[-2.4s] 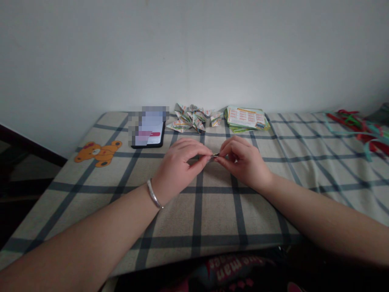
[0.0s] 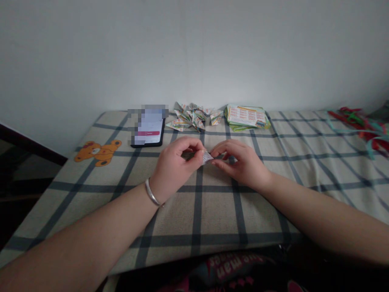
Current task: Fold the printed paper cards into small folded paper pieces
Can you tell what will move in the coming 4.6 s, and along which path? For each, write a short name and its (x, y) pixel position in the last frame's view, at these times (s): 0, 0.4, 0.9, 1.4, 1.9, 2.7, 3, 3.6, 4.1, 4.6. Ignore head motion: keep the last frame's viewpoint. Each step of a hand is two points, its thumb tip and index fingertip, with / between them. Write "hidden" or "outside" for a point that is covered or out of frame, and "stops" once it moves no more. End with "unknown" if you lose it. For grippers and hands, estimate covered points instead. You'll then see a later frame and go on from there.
green and white printed paper card: (207, 157) (207, 158) (210, 159) (212, 158) (214, 152) (214, 152) (210, 157) stops
right hand: (213, 163)/(213, 159) (215, 161)/(215, 160) (212, 163)/(211, 160) (214, 161)/(216, 162) (221, 152)/(223, 156) (220, 155)/(223, 156) (222, 152)/(221, 152) (215, 159)/(222, 159) (216, 157)/(221, 157) (215, 156)/(217, 156)

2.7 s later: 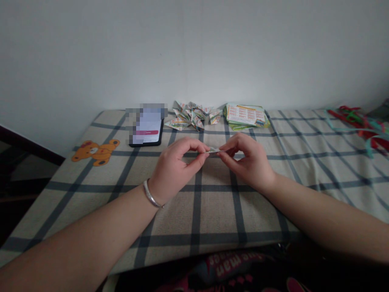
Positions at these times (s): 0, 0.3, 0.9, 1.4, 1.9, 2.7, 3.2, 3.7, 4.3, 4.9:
green and white printed paper card: (213, 151) (209, 157) (206, 156) (206, 155) (207, 155) (210, 155) (208, 155) (212, 152) (211, 151) (205, 151)
left hand: (205, 154)/(204, 154) (202, 151)/(202, 150) (201, 149)/(204, 148) (201, 150)/(204, 148) (202, 151)/(205, 150) (205, 153)/(206, 152) (207, 152)/(204, 152) (209, 155)/(208, 154) (207, 154)/(206, 141) (208, 156)/(209, 143)
right hand: (219, 154)/(222, 155) (221, 151)/(220, 151) (214, 159)/(221, 158) (215, 157)/(220, 156) (214, 155)/(216, 155) (216, 156)/(216, 156) (213, 160)/(212, 155) (215, 155)/(216, 154) (216, 152)/(220, 151) (221, 153)/(219, 154)

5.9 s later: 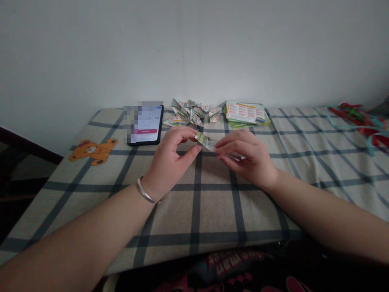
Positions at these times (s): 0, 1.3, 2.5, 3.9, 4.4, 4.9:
green and white printed paper card: (207, 144) (210, 155) (213, 158) (210, 154) stops
left hand: (199, 145)/(198, 139) (202, 152)/(202, 152) (208, 155)/(205, 157) (199, 144)/(196, 142) (201, 146)/(199, 141) (202, 148)/(201, 141)
right hand: (220, 157)/(217, 158) (220, 159)/(219, 161) (215, 154)/(222, 154) (215, 154)/(217, 147) (216, 148)/(222, 144) (217, 147)/(221, 144)

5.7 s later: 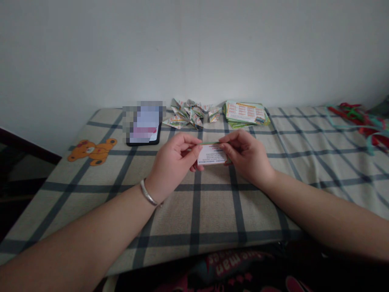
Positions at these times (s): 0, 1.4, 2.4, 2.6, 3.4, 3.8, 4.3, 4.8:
green and white printed paper card: (211, 154) (210, 163) stops
left hand: (203, 148)/(199, 146) (202, 157)/(201, 159) (195, 175)/(202, 167) (195, 178)/(203, 171) (195, 181)/(199, 179) (195, 180)/(199, 180) stops
right hand: (219, 146)/(221, 145) (215, 155)/(217, 157) (214, 173)/(211, 174) (214, 174)/(211, 174) (213, 177)/(208, 176) (212, 177)/(211, 176) (215, 177)/(207, 177) (218, 175)/(216, 178)

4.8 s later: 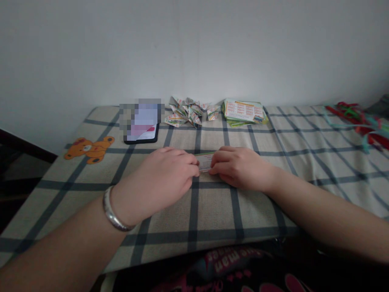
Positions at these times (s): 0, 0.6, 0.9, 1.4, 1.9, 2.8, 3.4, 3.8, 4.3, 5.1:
green and white printed paper card: (205, 162) (208, 162) (209, 162) (208, 161) (207, 161) (208, 152) stops
left hand: (191, 175)/(196, 179) (191, 174)/(197, 177) (192, 174)/(196, 176) (190, 168)/(194, 176) (199, 166)/(202, 148) (194, 156)/(202, 142) (196, 158)/(199, 158) (199, 168)/(202, 168) (204, 170)/(208, 165) (205, 170)/(207, 168)
right hand: (216, 173)/(213, 176) (229, 171)/(221, 175) (236, 171)/(224, 174) (230, 164)/(225, 165) (216, 168)/(215, 152) (226, 157)/(219, 158) (217, 173)/(210, 171) (222, 168)/(217, 170) (224, 161)/(219, 162) (217, 152)/(215, 153)

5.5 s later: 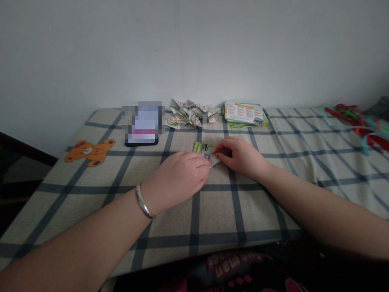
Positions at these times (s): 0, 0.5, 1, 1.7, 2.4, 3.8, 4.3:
left hand: (208, 175)/(210, 171) (206, 173)/(216, 168) (208, 174)/(214, 165) (207, 178)/(216, 166) (210, 179)/(214, 167) (202, 178)/(207, 174) (201, 176)/(208, 173)
right hand: (219, 155)/(216, 155) (220, 155)/(217, 155) (220, 154)/(217, 155) (221, 161)/(217, 162) (221, 165)/(218, 166) (230, 161)/(232, 165) (235, 154)/(238, 158)

